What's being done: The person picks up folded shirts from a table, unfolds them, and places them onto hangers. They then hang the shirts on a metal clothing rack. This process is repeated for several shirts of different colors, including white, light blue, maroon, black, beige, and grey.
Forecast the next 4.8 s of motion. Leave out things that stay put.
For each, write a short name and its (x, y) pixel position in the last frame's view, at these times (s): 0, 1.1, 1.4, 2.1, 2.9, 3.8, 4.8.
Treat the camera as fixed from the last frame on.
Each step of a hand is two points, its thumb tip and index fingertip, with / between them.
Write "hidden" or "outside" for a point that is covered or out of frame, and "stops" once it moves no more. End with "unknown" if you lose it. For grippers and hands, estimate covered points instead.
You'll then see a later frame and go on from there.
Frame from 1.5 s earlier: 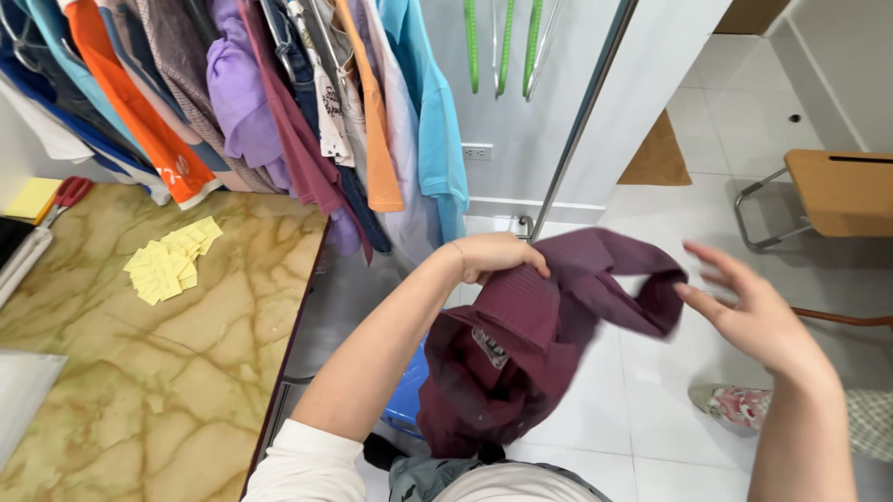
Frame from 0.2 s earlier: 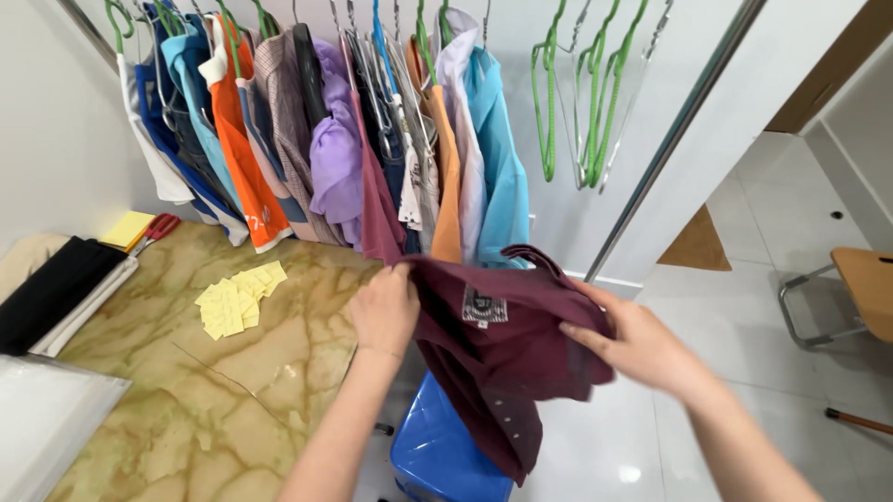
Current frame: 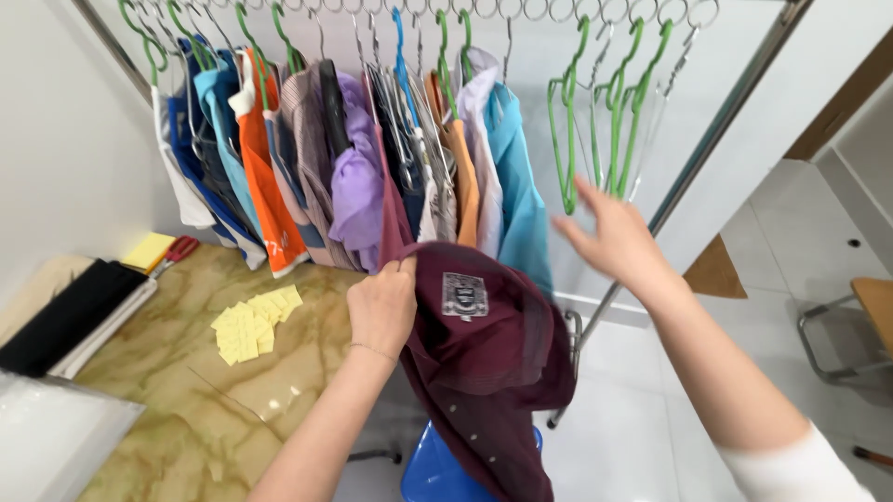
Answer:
maroon button-up shirt: (481, 356) (440, 331) (452, 362) (547, 314) (566, 389) (530, 405) (633, 370)
green plastic hanger: (564, 125) (633, 336) (640, 384) (688, 309) (714, 355) (585, 320) (728, 293)
left hand: (399, 282)/(409, 262) (420, 262)/(431, 233) (447, 288)/(451, 260) (516, 277)/(427, 211) (562, 322)/(527, 319) (469, 332)/(460, 333) (589, 307)/(577, 298)
right hand: (559, 223)/(574, 179) (686, 424)/(679, 386) (722, 489)/(705, 445) (702, 385)/(689, 342) (757, 419)/(725, 388) (713, 332)/(717, 336) (791, 347)/(772, 323)

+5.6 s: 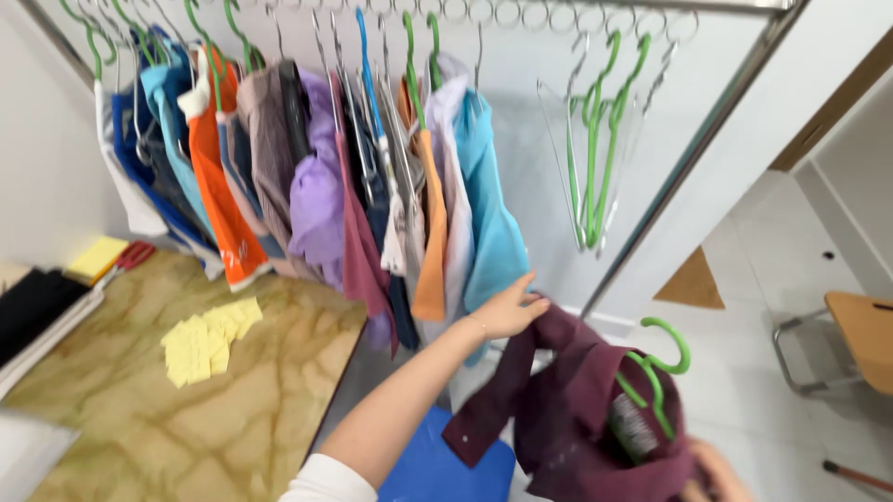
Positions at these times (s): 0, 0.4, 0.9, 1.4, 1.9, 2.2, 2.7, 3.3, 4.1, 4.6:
maroon button-up shirt: (586, 411) (523, 298) (502, 220) (525, 218) (549, 224) (536, 245) stops
green plastic hanger: (642, 383) (543, 205) (516, 91) (505, 85) stops
black printed T-shirt: (33, 310) (33, 310) (33, 310) (33, 310) (33, 310) (33, 310) (33, 310) (33, 310) (58, 338) (236, 352)
left hand: (547, 304)/(533, 272) (503, 244)/(493, 246) (492, 217)/(504, 228) (551, 353)/(543, 346) (534, 381)/(529, 371) (449, 371)/(453, 361) (152, 446)/(167, 426) outside outside (226, 393)/(197, 356)
right hand: (674, 469)/(664, 452) (543, 300)/(539, 282) (520, 173)/(519, 160) (543, 324)/(550, 329) (576, 375)/(594, 367) (520, 395)/(523, 385) (273, 385)/(271, 380) (81, 342)/(92, 343) (78, 335)/(83, 332) (293, 348)/(281, 349)

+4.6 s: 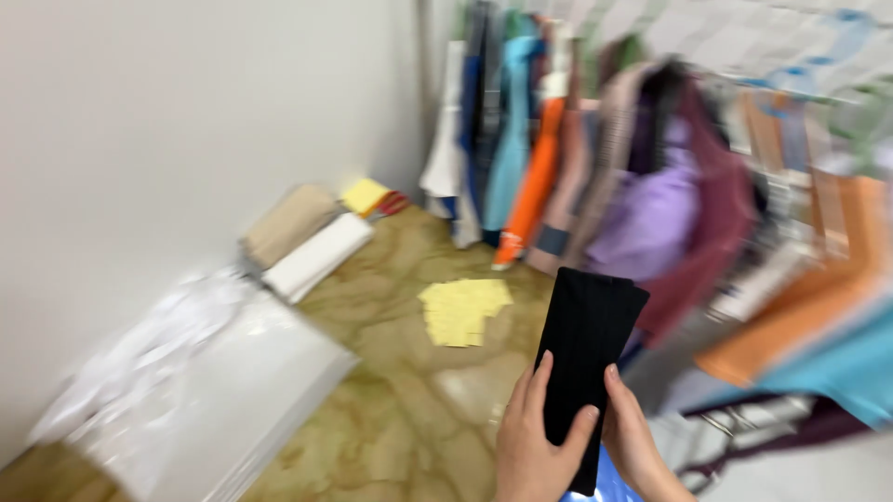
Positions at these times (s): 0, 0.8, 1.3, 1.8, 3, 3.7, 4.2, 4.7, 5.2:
black printed T-shirt: (583, 363) outside outside outside outside outside outside outside outside
left hand: (589, 410)/(546, 354) outside outside outside outside outside outside (828, 419)/(812, 412) outside
right hand: (608, 369)/(573, 359) outside outside outside outside outside outside outside outside

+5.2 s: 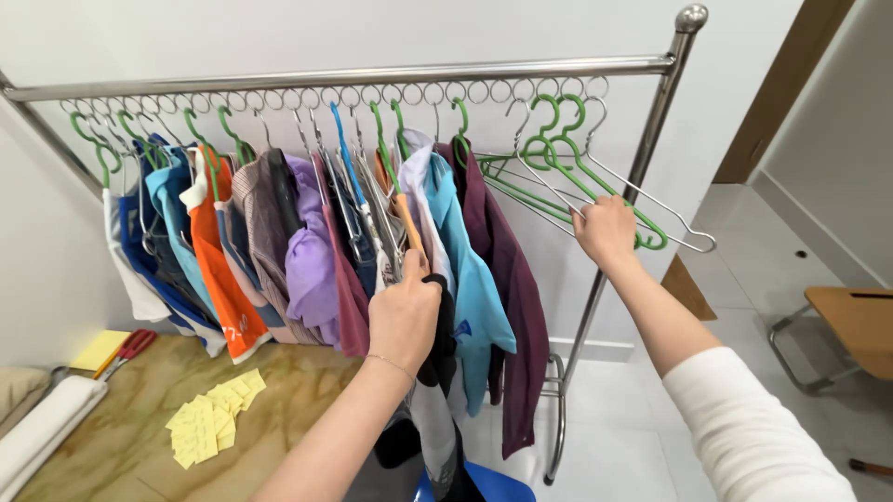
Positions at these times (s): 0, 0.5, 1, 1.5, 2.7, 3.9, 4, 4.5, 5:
black printed T-shirt: (435, 390) (453, 394) (475, 396) (472, 424) (454, 480) (731, 496) (712, 496) (542, 394) (503, 282)
silver wire hanger: (530, 179) (542, 173) (602, 281) (625, 425) (537, 407) outside (808, 444) (511, 296) (478, 152)
left hand: (422, 291)/(424, 297) (436, 304)/(450, 298) (445, 301)/(460, 283) (475, 325)/(476, 312) (351, 360)/(393, 360) (538, 356)/(537, 348) (547, 342)/(540, 320) (507, 310)/(488, 290) (503, 303)/(487, 286)
right hand: (572, 215)/(587, 221) (582, 206)/(580, 231) (689, 356)/(685, 394) outside (705, 498)/(705, 477) outside outside (559, 406)/(553, 380) (510, 227)/(506, 210)

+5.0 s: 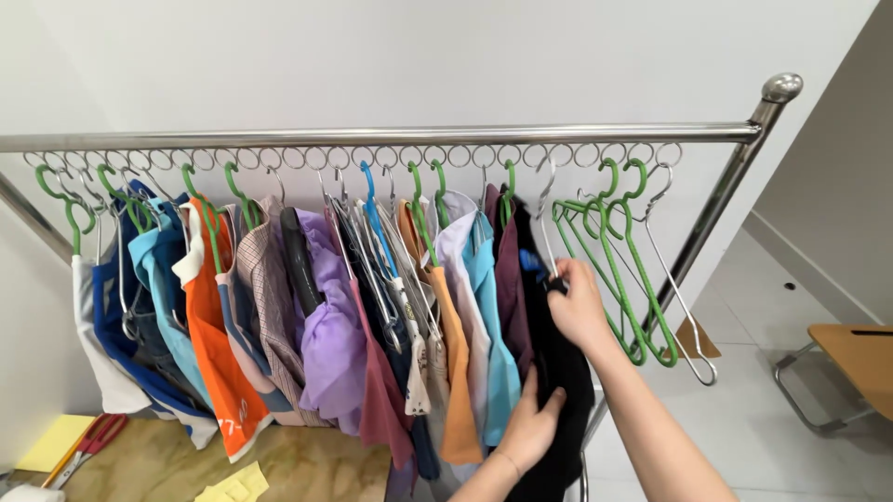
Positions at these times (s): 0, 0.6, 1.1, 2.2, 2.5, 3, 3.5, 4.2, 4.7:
black printed T-shirt: (555, 363) (549, 329) (582, 356) hidden hidden hidden hidden hidden hidden
left hand: (560, 390)/(532, 363) (554, 402)/(524, 370) outside/(498, 467) outside outside outside outside outside outside
right hand: (560, 299)/(555, 280) (557, 329)/(556, 309) (621, 466)/(625, 463) outside outside outside (3, 471)/(40, 487) outside outside

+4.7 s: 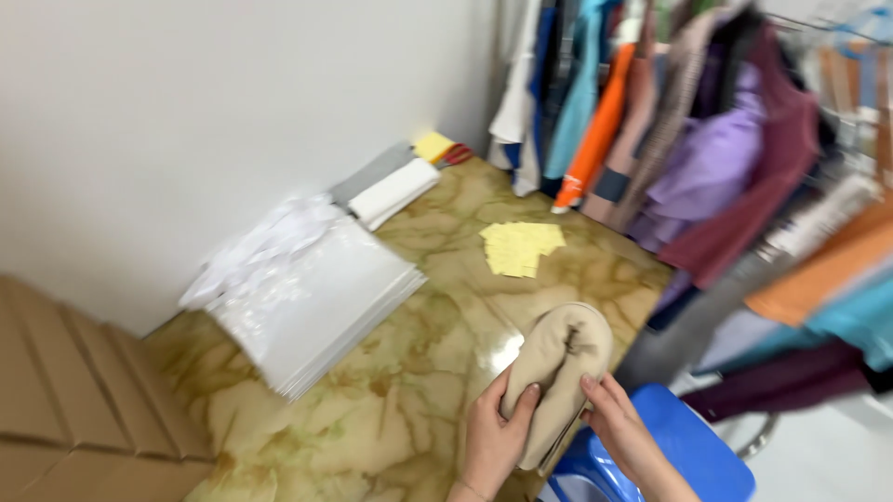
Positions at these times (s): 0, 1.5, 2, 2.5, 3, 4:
beige printed T-shirt: (558, 376) outside outside outside outside outside
left hand: (537, 385)/(533, 364) outside outside outside outside outside
right hand: (585, 377)/(567, 362) outside outside outside outside outside

